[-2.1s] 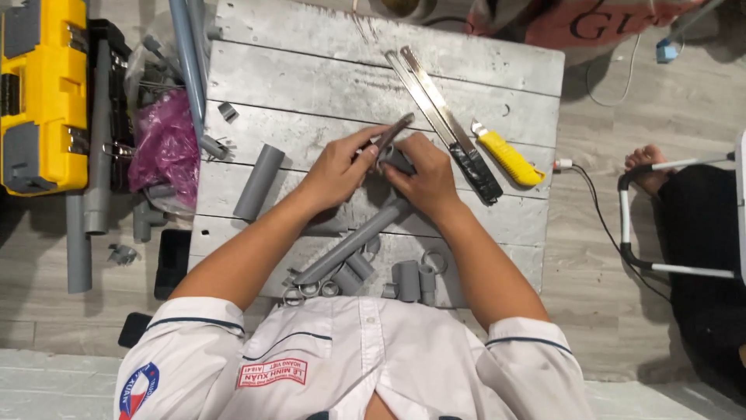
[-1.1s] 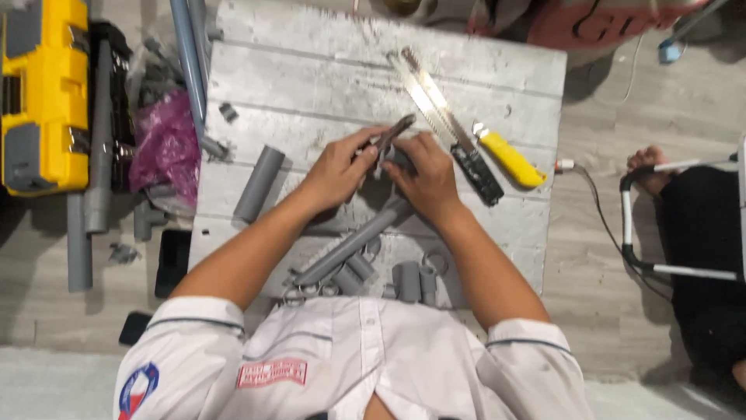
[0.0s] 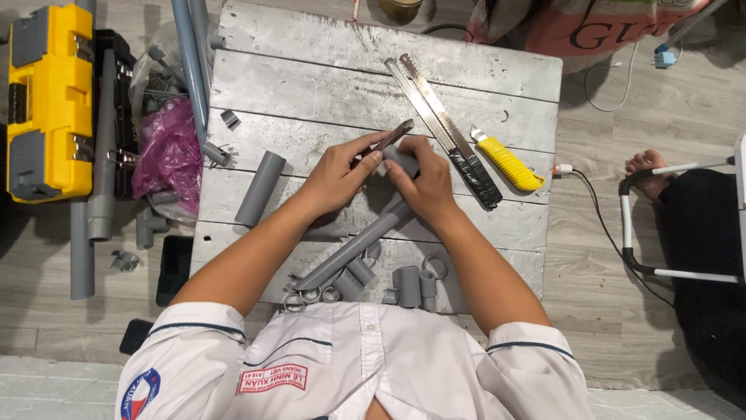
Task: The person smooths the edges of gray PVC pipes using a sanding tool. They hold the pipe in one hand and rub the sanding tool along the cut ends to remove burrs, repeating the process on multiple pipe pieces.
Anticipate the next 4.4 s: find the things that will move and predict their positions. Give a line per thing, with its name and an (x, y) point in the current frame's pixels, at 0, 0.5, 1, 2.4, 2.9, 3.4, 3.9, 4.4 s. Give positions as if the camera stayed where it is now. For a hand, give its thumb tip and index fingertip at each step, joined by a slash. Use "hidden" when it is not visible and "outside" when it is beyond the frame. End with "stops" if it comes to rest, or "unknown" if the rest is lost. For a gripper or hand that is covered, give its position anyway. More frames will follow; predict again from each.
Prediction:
short gray PVC pipe: (402, 162) (402, 165) (430, 143) (417, 144) (423, 150) (414, 154) (439, 142) (420, 161)
folded brown sandpaper: (387, 141) (389, 143) (386, 155) (377, 158) (381, 164) (376, 162) (390, 160) (381, 162)
left hand: (373, 152)/(386, 135) (372, 151)/(388, 137) (383, 161)/(402, 141) (377, 162)/(391, 142) (383, 169)/(397, 149) (379, 165)/(393, 144) stops
right hand: (387, 164)/(402, 151) (385, 168)/(400, 155) (417, 138)/(427, 132) (402, 147)/(419, 134) (402, 152)/(419, 139) (397, 155)/(409, 138) (420, 139)/(434, 132) (401, 162)/(417, 150)

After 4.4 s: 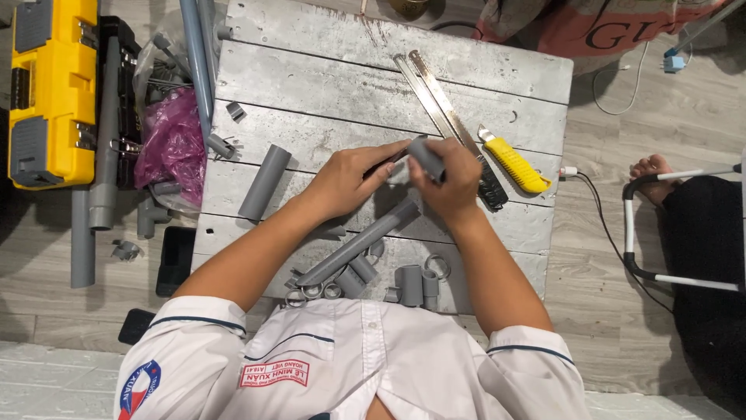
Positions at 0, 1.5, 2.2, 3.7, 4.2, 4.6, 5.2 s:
short gray PVC pipe: (427, 160) (415, 166) (428, 157) (418, 156) (414, 159) (404, 166) (408, 163)
folded brown sandpaper: (388, 160) (390, 152) (390, 157) (389, 151) (390, 151) (396, 144) (396, 142)
right hand: (407, 160)/(424, 148) (396, 165)/(411, 152) (411, 154)/(425, 144) (403, 154)/(412, 140) (400, 157)/(408, 143) (390, 164)/(397, 150) (392, 164)/(401, 148)

